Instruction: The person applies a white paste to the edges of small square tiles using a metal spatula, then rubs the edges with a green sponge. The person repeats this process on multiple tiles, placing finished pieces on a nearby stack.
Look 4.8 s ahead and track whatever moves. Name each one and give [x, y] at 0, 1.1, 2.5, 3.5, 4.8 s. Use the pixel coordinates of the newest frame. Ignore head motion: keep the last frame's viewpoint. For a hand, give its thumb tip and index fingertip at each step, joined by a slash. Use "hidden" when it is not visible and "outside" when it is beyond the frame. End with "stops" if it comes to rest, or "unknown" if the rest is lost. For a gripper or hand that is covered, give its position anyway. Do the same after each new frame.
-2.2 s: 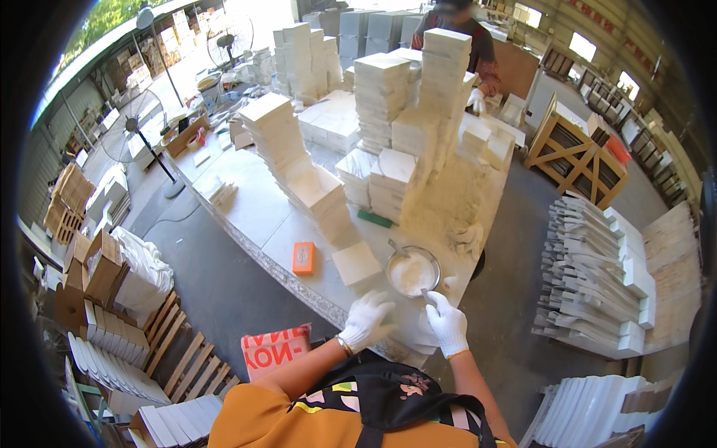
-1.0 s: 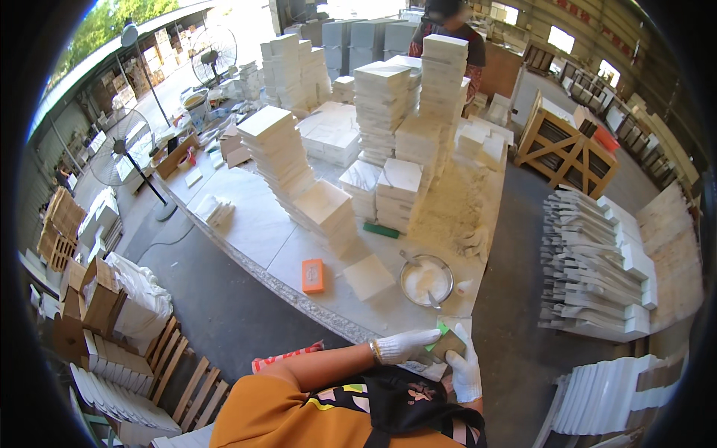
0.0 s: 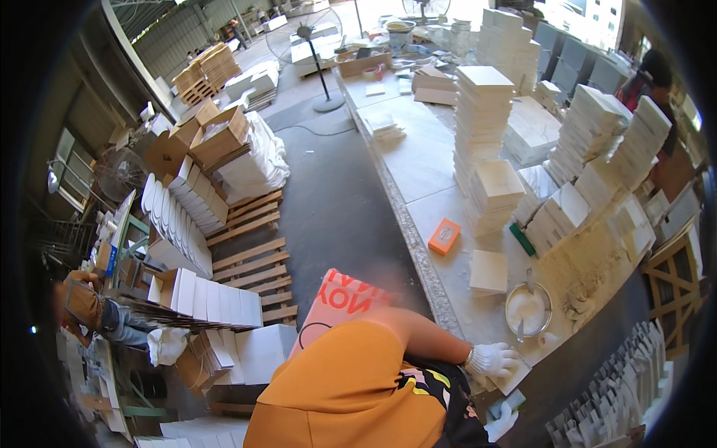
green sanding sponge block: [507, 403] [499, 396] [503, 393] stops
right hand: [506, 404]/[513, 399] [506, 393]/[514, 389] [507, 388]/[517, 384] [510, 383]/[519, 381] [512, 385]/[520, 381]

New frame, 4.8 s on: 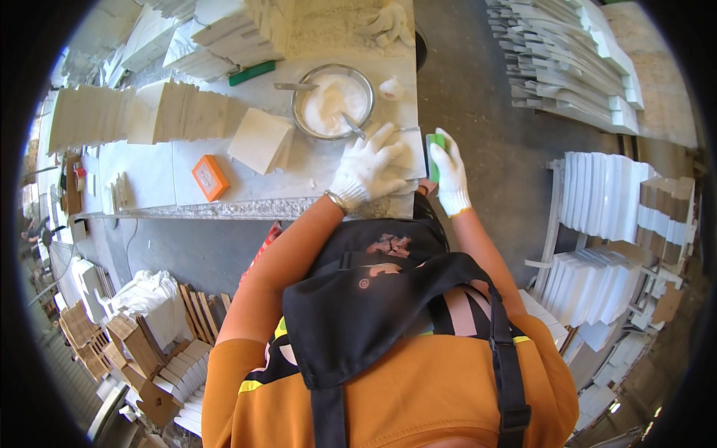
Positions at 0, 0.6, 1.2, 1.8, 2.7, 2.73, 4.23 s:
small white square marble tile: [402, 156] [385, 160] [406, 158] [408, 154] [400, 157] [399, 161] [393, 160]
green sanding sponge block: [436, 157] [417, 157] [435, 152] [438, 156] [435, 147] [436, 151] [446, 165]
right hand: [432, 150]/[436, 134] [410, 160]/[429, 134] [429, 149]/[437, 130] [433, 151]/[439, 131] [432, 147]/[436, 129] [432, 146]/[436, 129] [451, 155]/[450, 142]

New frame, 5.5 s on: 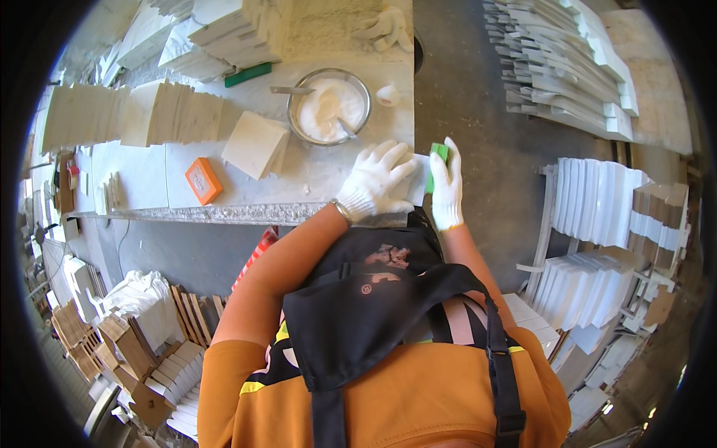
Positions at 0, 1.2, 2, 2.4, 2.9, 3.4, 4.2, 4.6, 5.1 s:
small white square marble tile: [406, 178] hidden [406, 177] [405, 178] [405, 176] [375, 198] [393, 209] [409, 187] [396, 179]
green sanding sponge block: [437, 167] [437, 159] [436, 161] [436, 168] [433, 156] [419, 144] [382, 138] stops
right hand: [435, 157]/[445, 142] [435, 148]/[444, 135] [434, 149]/[442, 136] [435, 157]/[442, 141] [434, 145]/[436, 134] [426, 135]/[432, 115] [450, 155]/[437, 137] [431, 191]/[424, 170] [400, 166]/[420, 130]

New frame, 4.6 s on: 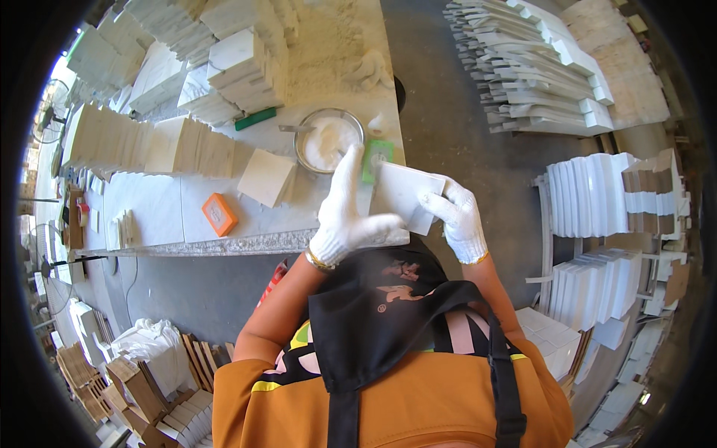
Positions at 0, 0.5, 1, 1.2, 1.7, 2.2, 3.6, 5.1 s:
small white square marble tile: [407, 197] [393, 190] [391, 191] [385, 191] [356, 202] [337, 193] stops
thin metal spatula blade: [348, 157] [348, 157] [348, 157] [348, 157] [348, 157] [348, 156] [333, 185] [351, 185]
left hand: [399, 215]/[357, 149] [388, 202]/[385, 185] [376, 201]/[374, 185] [371, 201]/[369, 183] [351, 211]/[349, 195] [332, 203]/[332, 189] [335, 196]/[332, 184] [334, 198]/[333, 185]
right hand: [425, 197]/[417, 182] [396, 176]/[408, 144] [447, 175]/[444, 158] [426, 190]/[425, 166] [385, 202]/[377, 188] [363, 157]/[350, 160] [350, 181]/[330, 183] [368, 180]/[348, 181]

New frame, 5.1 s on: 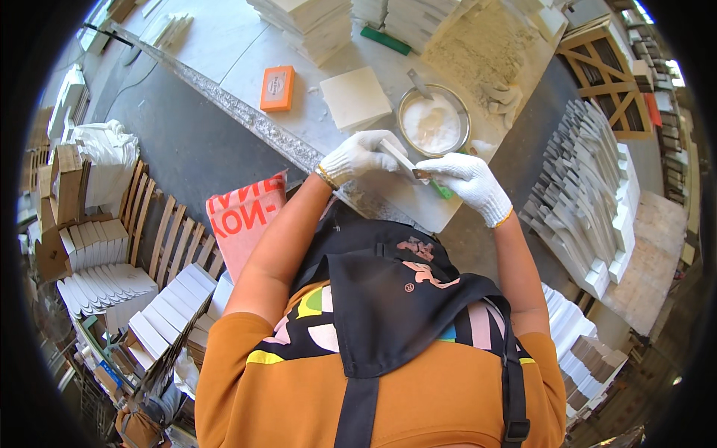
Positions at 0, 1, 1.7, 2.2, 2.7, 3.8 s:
small white square marble tile: [403, 161] [402, 162] [404, 161] [403, 162] [404, 163] [457, 215]
thin metal spatula blade: [425, 174] [420, 169] [430, 172] [431, 173] [446, 175] [496, 241]
left hand: [394, 167]/[402, 155] [395, 166]/[400, 155] [397, 165]/[401, 155] [396, 166]/[400, 155] [394, 165]/[400, 156] [453, 213]/[456, 203]
right hand: [437, 181]/[421, 167] [432, 184]/[424, 163] [434, 190]/[435, 165] [432, 192]/[435, 167] [446, 192]/[452, 168] [492, 259]/[499, 239]

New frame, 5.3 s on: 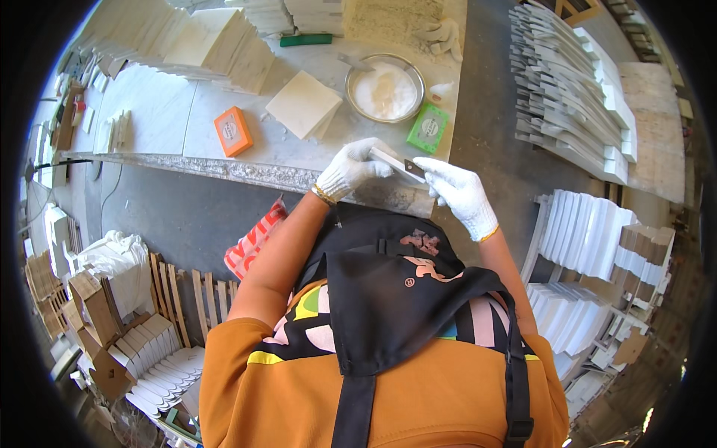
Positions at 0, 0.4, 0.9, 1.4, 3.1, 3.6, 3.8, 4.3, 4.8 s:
small white square marble tile: [398, 166] [396, 165] [397, 164] [396, 165] [425, 192] [400, 169] [393, 164] stops
thin metal spatula blade: [413, 169] [415, 163] [418, 163] [414, 164] [440, 179] [471, 162] [448, 161] [388, 166] [411, 170]
left hand: [390, 173]/[393, 159] [391, 173]/[393, 157] [392, 173]/[395, 158] [391, 174]/[395, 158] [411, 208]/[430, 171] [395, 180]/[399, 161] [388, 175]/[392, 157] [379, 174]/[385, 160] [385, 173]/[394, 162]
right hand: [430, 177]/[419, 163] [426, 177]/[421, 159] [425, 179]/[424, 157] [420, 180]/[419, 158] [445, 191]/[436, 189] [477, 180]/[471, 165] [462, 174]/[455, 159] [421, 163]/[393, 156] [431, 166]/[414, 158]

